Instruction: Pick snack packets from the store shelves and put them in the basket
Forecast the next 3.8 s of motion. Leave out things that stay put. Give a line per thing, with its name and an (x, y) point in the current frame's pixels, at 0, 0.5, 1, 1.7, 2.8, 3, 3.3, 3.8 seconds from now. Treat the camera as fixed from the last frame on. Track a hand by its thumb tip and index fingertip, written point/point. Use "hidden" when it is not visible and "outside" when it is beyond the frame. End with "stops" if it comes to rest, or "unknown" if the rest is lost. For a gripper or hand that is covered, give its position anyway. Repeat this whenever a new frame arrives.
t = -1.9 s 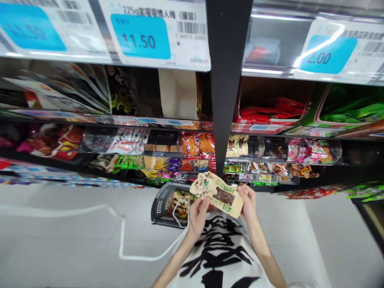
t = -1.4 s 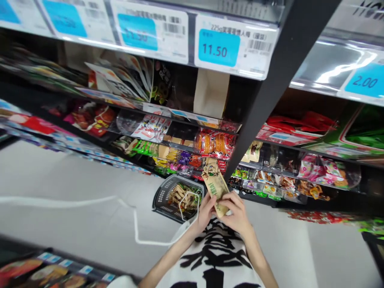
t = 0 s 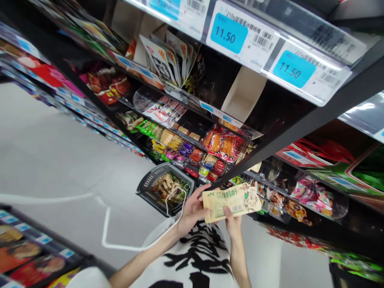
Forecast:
beige snack packet with green lettering: (232, 202) (233, 201) (207, 193) (227, 201) (256, 166) (256, 166) (256, 166) hidden
left hand: (210, 210)/(211, 185) (212, 206)/(212, 185) (219, 204)/(221, 197) (235, 218)/(238, 210) (243, 228)/(247, 225) (243, 233)/(246, 226) (238, 225)/(239, 220) (189, 224)/(191, 222)
right hand: (225, 207)/(222, 197) (226, 204)/(218, 203) (219, 215)/(221, 204) (242, 216)/(238, 214) (242, 212)/(240, 209) (244, 209)/(242, 205) (239, 202)/(237, 200) (190, 204)/(192, 203)

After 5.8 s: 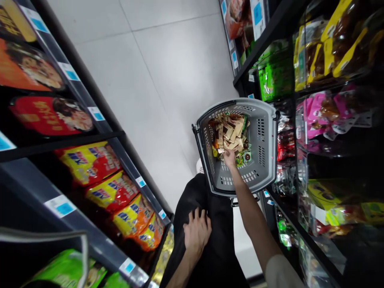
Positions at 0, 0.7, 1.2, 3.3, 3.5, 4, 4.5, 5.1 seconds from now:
right hand: (225, 154)/(225, 150) (229, 138)/(227, 136) (231, 137)/(230, 134) unknown

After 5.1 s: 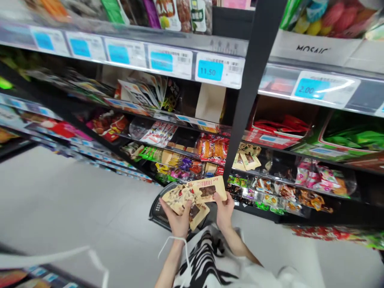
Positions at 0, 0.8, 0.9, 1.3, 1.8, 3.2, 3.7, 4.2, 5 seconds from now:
beige snack packets with red lettering: (193, 198) (190, 202) (191, 203) (189, 207) (207, 219) (194, 210) (191, 210) (191, 208) hidden
right hand: (216, 194)/(218, 194) (198, 213)/(189, 214) (199, 212)/(188, 214) (205, 209)/(200, 211) (218, 196)/(216, 197) (211, 200)/(226, 200) (209, 199)/(223, 199) (208, 198)/(222, 198) (256, 191)/(253, 192)

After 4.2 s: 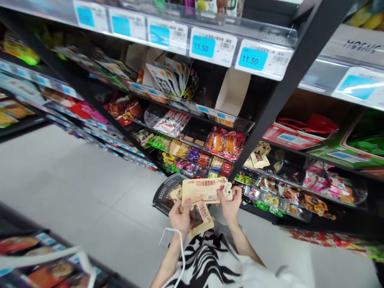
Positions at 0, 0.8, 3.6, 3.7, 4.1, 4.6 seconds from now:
beige snack packets with red lettering: (201, 198) hidden (209, 202) (210, 201) (206, 203) (213, 201)
right hand: (219, 190)/(231, 192) (264, 189)/(260, 190) (290, 185)/(291, 188) (290, 185)/(291, 188) (279, 187)/(281, 190) (238, 197)/(232, 195)

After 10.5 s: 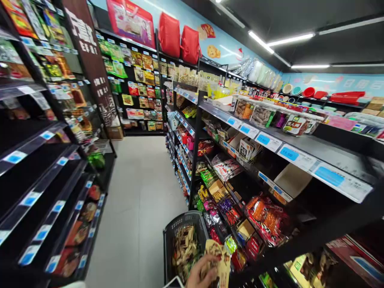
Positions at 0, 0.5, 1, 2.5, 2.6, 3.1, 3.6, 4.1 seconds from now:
beige snack packets with red lettering: hidden (230, 256) (237, 256) (215, 269) (215, 269) (217, 266) (220, 264) (223, 268)

